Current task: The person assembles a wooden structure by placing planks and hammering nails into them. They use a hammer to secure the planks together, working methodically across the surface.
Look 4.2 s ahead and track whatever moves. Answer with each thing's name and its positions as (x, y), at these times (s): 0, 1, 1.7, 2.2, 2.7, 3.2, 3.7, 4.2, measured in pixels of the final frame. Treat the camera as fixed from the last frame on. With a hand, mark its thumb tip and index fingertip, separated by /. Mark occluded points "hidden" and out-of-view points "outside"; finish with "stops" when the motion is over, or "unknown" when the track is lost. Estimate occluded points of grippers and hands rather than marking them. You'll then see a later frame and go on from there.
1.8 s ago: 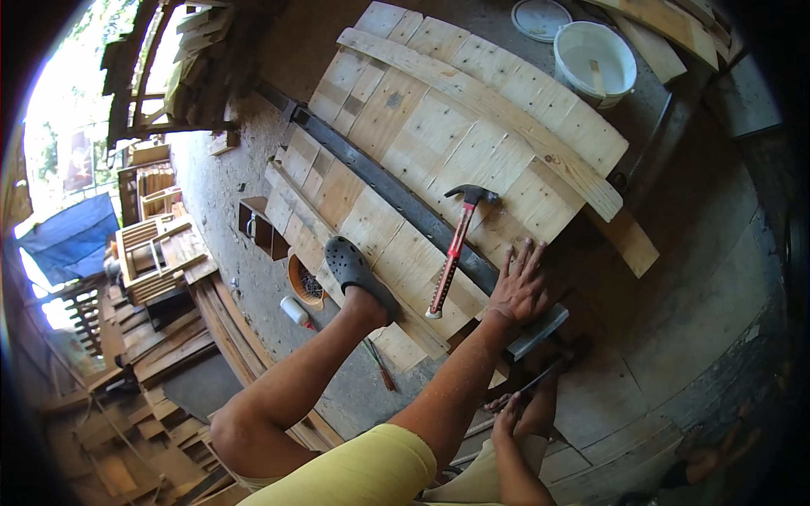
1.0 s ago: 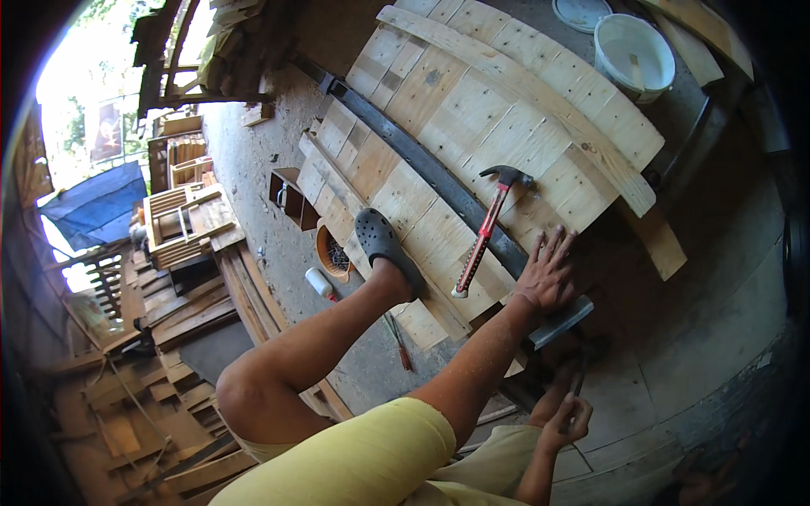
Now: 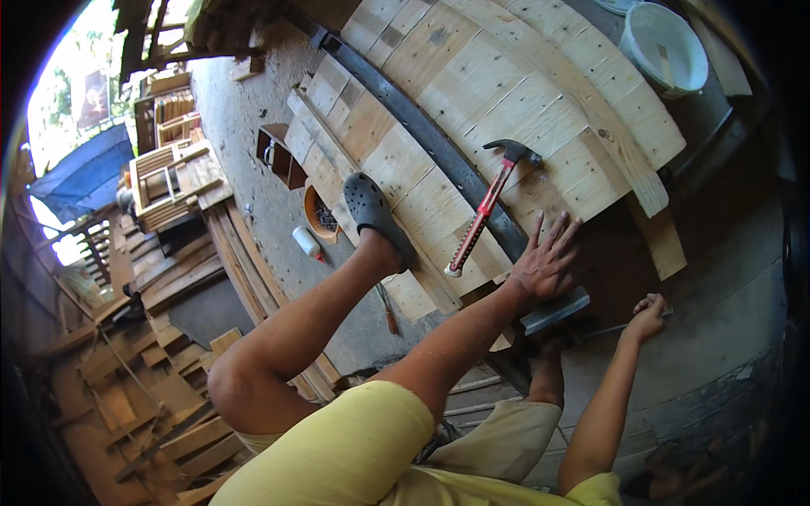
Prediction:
metal crank handle of the bar clamp: (607, 330) (574, 332) (544, 367) (564, 374) (568, 375) (596, 365) (600, 337) (602, 326)
right hand: (661, 297)/(651, 296) (602, 324)/(606, 321) (525, 384)/(517, 384) (555, 399)/(551, 400) (565, 386)/(573, 383) (624, 367)/(625, 354) (661, 312)/(654, 307) (650, 274)/(643, 283)

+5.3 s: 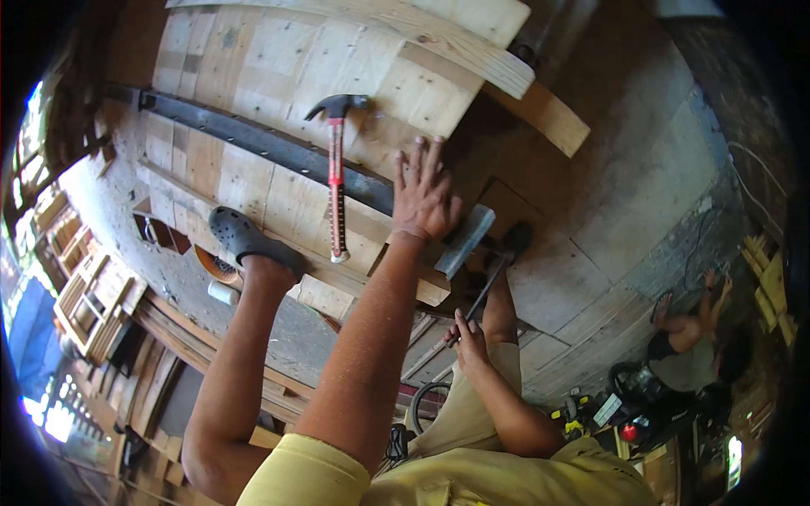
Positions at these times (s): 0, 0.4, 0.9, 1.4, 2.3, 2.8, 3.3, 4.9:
metal crank handle of the bar clamp: (481, 299) (495, 310) (514, 302) (534, 288) (536, 246) (529, 228) (512, 231) (491, 297)
left hand: (450, 198)/(449, 175) (453, 204)/(445, 183) (450, 198)/(446, 172) (443, 197)/(444, 174) (453, 201)/(448, 174) (448, 198)/(445, 177) (447, 199)/(444, 179) (466, 205)/(455, 185)
right hand: (459, 314)/(458, 326) (496, 330)/(499, 336) (485, 327)/(495, 323) (511, 317)/(503, 311) (582, 199)/(563, 208) (558, 161)/(559, 181) (523, 163)/(523, 170) (475, 323)/(484, 333)

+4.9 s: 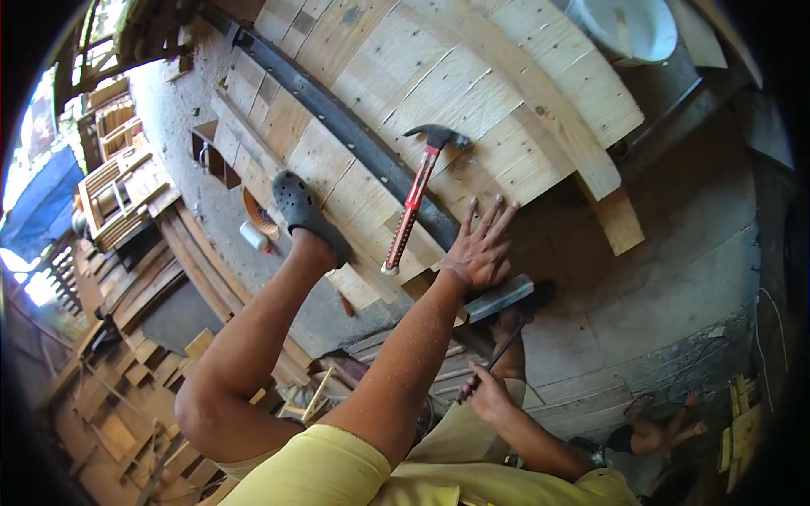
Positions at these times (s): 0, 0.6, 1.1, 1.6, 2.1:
metal crank handle of the bar clamp: (499, 352) (509, 376) (511, 343) hidden hidden
left hand: (510, 263)/(507, 241) (507, 254)/(509, 233) (460, 292)/(468, 259) (330, 375)/(328, 370) (390, 425)/(392, 418)
right hand: (475, 363)/(478, 373) (529, 388)/(506, 382) (551, 407)/(539, 400) (569, 366)/(558, 356) (420, 277)/(425, 266)

